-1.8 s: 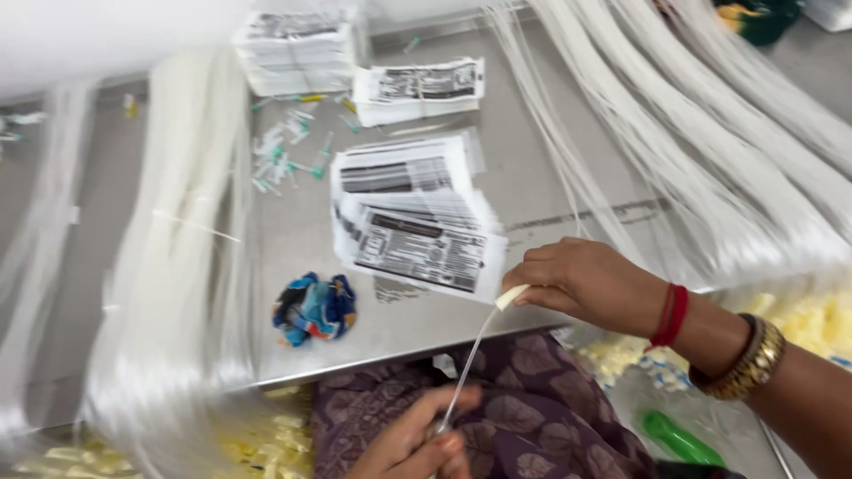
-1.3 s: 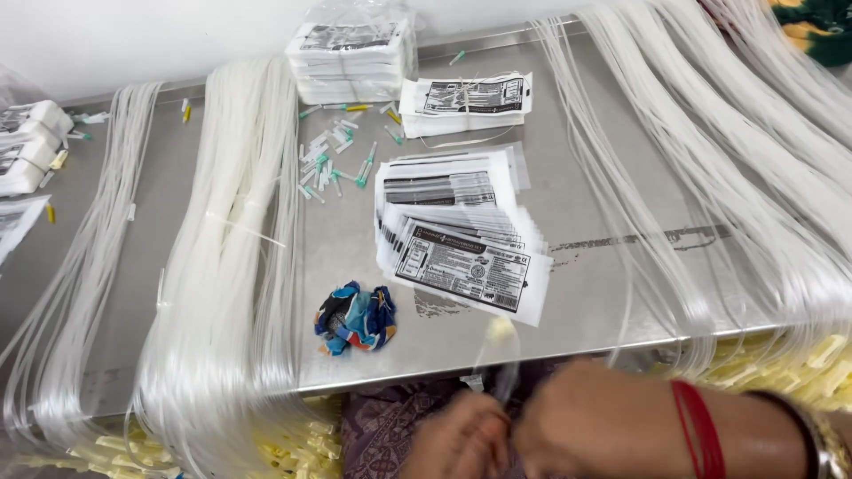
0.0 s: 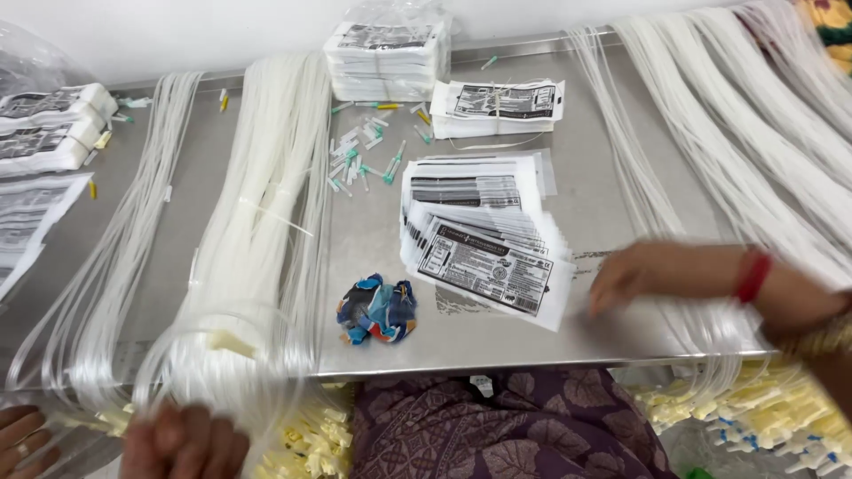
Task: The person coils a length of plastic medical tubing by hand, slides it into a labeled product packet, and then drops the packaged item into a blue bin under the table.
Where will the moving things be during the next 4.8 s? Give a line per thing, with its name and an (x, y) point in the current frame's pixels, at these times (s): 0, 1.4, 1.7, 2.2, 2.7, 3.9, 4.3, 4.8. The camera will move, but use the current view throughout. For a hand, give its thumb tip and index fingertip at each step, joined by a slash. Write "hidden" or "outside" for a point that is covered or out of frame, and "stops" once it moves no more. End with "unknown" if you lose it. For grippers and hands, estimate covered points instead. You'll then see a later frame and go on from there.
clear IV tubing with cream clamp: (220, 373) (606, 344) (650, 283) (651, 266) (660, 267) (646, 265) (646, 271) (622, 290)
left hand: (205, 401)/(235, 412) (478, 365)/(479, 348) (387, 306)/(378, 300) (524, 291)/(504, 275) (551, 289)/(540, 283) (546, 275)/(546, 269) (559, 286)/(555, 291) (563, 302)/(560, 307)
right hand: (594, 310)/(583, 314) (600, 310)/(570, 314) (656, 252)/(630, 250) (684, 239)/(654, 230) (695, 242)/(662, 230) (680, 253)/(648, 243) (668, 253)/(638, 248) (638, 264)/(615, 261)

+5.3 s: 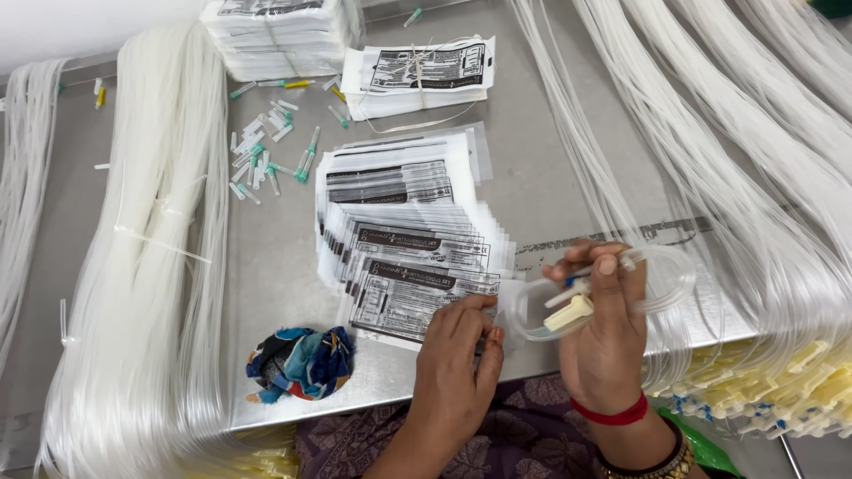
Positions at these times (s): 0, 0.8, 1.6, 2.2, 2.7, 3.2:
clear IV tubing with cream clamp: (596, 293) (562, 322) (484, 395) outside hidden hidden
printed product packet: (426, 306) (429, 313) (411, 402) (442, 476) outside hidden
left hand: (500, 335)/(489, 336) (508, 341)/(506, 343) (471, 371)/(474, 380) (444, 434)/(465, 450) (348, 476)/(345, 462) (453, 469)/(454, 431)
right hand: (608, 259)/(594, 260) (596, 300)/(560, 282) (524, 422)/(499, 369) outside outside (605, 401)/(593, 385)

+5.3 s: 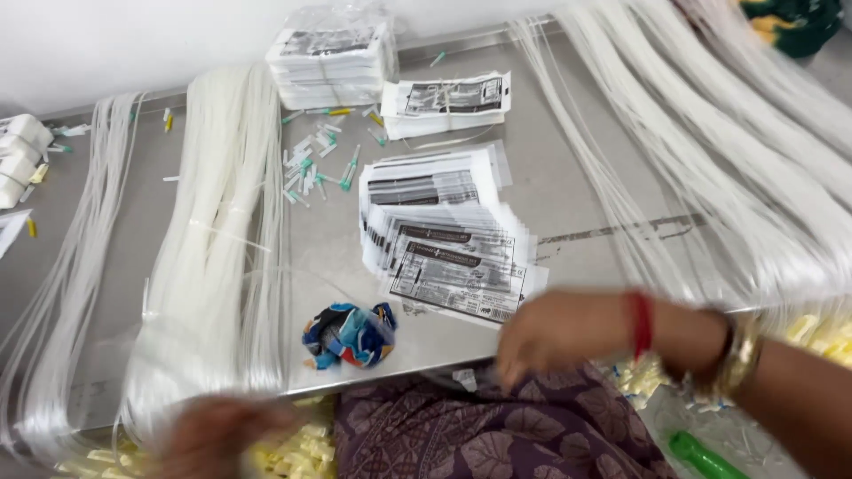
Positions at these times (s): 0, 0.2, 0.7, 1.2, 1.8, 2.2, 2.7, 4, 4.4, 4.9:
clear IV tubing with yellow connector: (346, 379) (457, 393) (453, 371) (456, 442) (478, 376) (509, 391) (539, 383) (602, 324) (619, 272) (614, 272)
printed product packet: (463, 283) (463, 283) (463, 283) (463, 283) (463, 283) (463, 283) (463, 283) (463, 283) (447, 305) (452, 290)
left hand: (340, 470)/(358, 463) (458, 441)/(470, 454) (430, 433)/(458, 452) (441, 424)/(449, 459) (484, 397)/(462, 367) (526, 417)/(531, 405) (530, 456)/(551, 433) (555, 373)/(555, 380) (511, 405)/(495, 339) (521, 348)/(497, 339)
right hand: (515, 370)/(507, 379) (480, 376)/(480, 373) (479, 426)/(461, 453) (493, 456)/(455, 368) (531, 296)/(494, 311) (531, 374)/(502, 318) (566, 399)/(491, 366) (586, 296)/(578, 305) (634, 240)/(615, 235) (630, 243)/(605, 236)

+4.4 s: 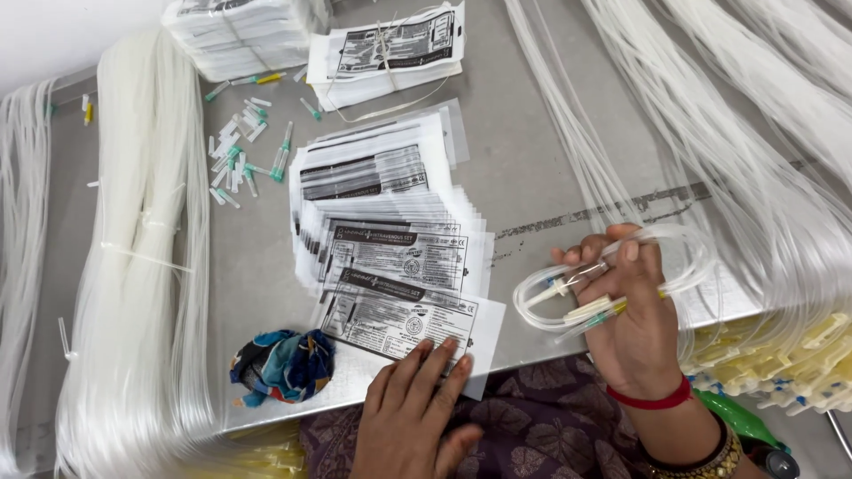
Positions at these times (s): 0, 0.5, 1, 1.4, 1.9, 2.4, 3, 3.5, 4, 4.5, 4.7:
clear IV tubing with yellow connector: (610, 279) (603, 278) (600, 279) (606, 338) (589, 305) (608, 332) (569, 295) (567, 301) (558, 311) (562, 305) (563, 304)
printed product packet: (406, 322) (408, 308) (399, 316) (408, 324) (414, 326) (417, 325) (410, 329) (413, 328) (415, 342) (418, 325) (412, 340)
left hand: (482, 435)/(463, 358) (490, 373)/(463, 363) (469, 407)/(465, 352) (480, 363)/(459, 363) (490, 383)/(474, 337) (488, 368)/(468, 367) (504, 390)/(464, 376) (492, 346)/(474, 346) (494, 353)/(488, 357) (485, 355)/(487, 345) (488, 358)/(483, 360)
right hand: (629, 241)/(607, 229) (624, 242)/(593, 230) (639, 233)/(593, 227) (646, 273)/(594, 274) (620, 250)/(582, 241) (650, 264)/(600, 260) (589, 250)/(564, 238) (579, 255)/(558, 246) (557, 264)/(563, 251) (562, 261)/(566, 255) (564, 257)/(570, 252)

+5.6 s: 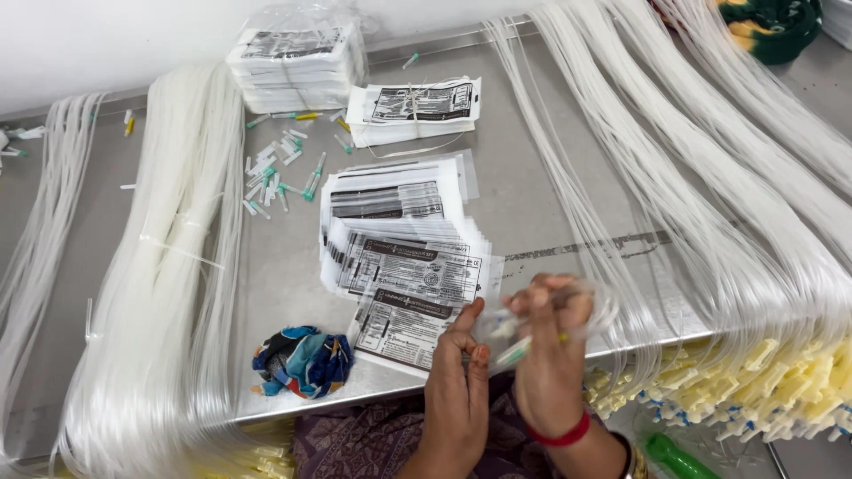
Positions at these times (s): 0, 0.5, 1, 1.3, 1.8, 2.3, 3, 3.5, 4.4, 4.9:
clear IV tubing with yellow connector: (539, 323) (525, 341) (522, 318) (525, 329) (533, 341) (542, 340) (541, 350) (541, 350) (520, 346) (504, 363)
printed product packet: (423, 335) (429, 353) (436, 362) (428, 353) (443, 342) (447, 340) (449, 344) (447, 345) (442, 343) (438, 355)
left hand: (485, 347)/(482, 351) (487, 348)/(491, 351) (495, 351)/(493, 349) (501, 340)/(495, 315) (510, 354)/(499, 348) (514, 353)/(503, 351) (517, 357)/(505, 355) (516, 358)/(506, 354) (497, 355)/(486, 358) (501, 365)/(497, 345)
right hand: (540, 294)/(542, 287) (531, 323)/(524, 309) (524, 305)/(520, 264) (573, 326)/(600, 271) (599, 383)/(588, 368) (596, 336)/(593, 315) (613, 332)/(605, 305) (618, 328)/(611, 307) (583, 367)/(561, 333) (552, 397)/(531, 367)

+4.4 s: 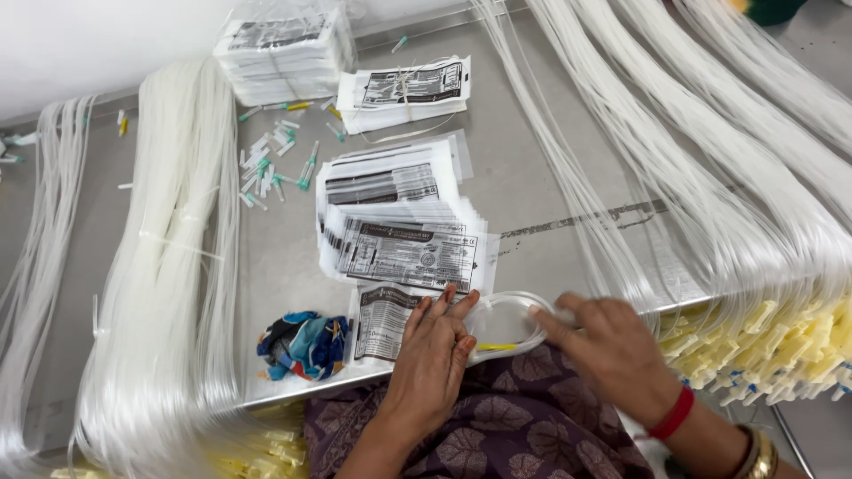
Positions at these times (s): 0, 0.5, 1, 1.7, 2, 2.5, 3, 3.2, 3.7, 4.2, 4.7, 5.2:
clear IV tubing with yellow connector: (495, 326) (477, 342) (452, 353) (410, 370) (387, 402) hidden hidden hidden hidden hidden hidden hidden
printed product packet: (417, 326) (412, 337) (400, 357) (391, 367) (374, 401) hidden hidden hidden hidden hidden hidden hidden
clear IV tubing with cream clamp: hidden hidden hidden hidden hidden hidden hidden (494, 371) (366, 288) (232, 320) (218, 323) (196, 332)
left hand: (470, 335)/(462, 339) (473, 344)/(470, 325) (458, 356)/(458, 365) (471, 367)/(469, 367) (453, 394)/(447, 390) unknown
right hand: (559, 344)/(535, 311) (527, 374)/(504, 344) (506, 364)/(488, 333) (494, 386)/(481, 369) (452, 439)/(453, 413) (481, 411)/(473, 401) (582, 361)/(572, 342) (529, 368)/(505, 344) (534, 337)/(532, 344) (509, 296)/(499, 303) (480, 334)/(477, 342) (481, 349)/(475, 357)

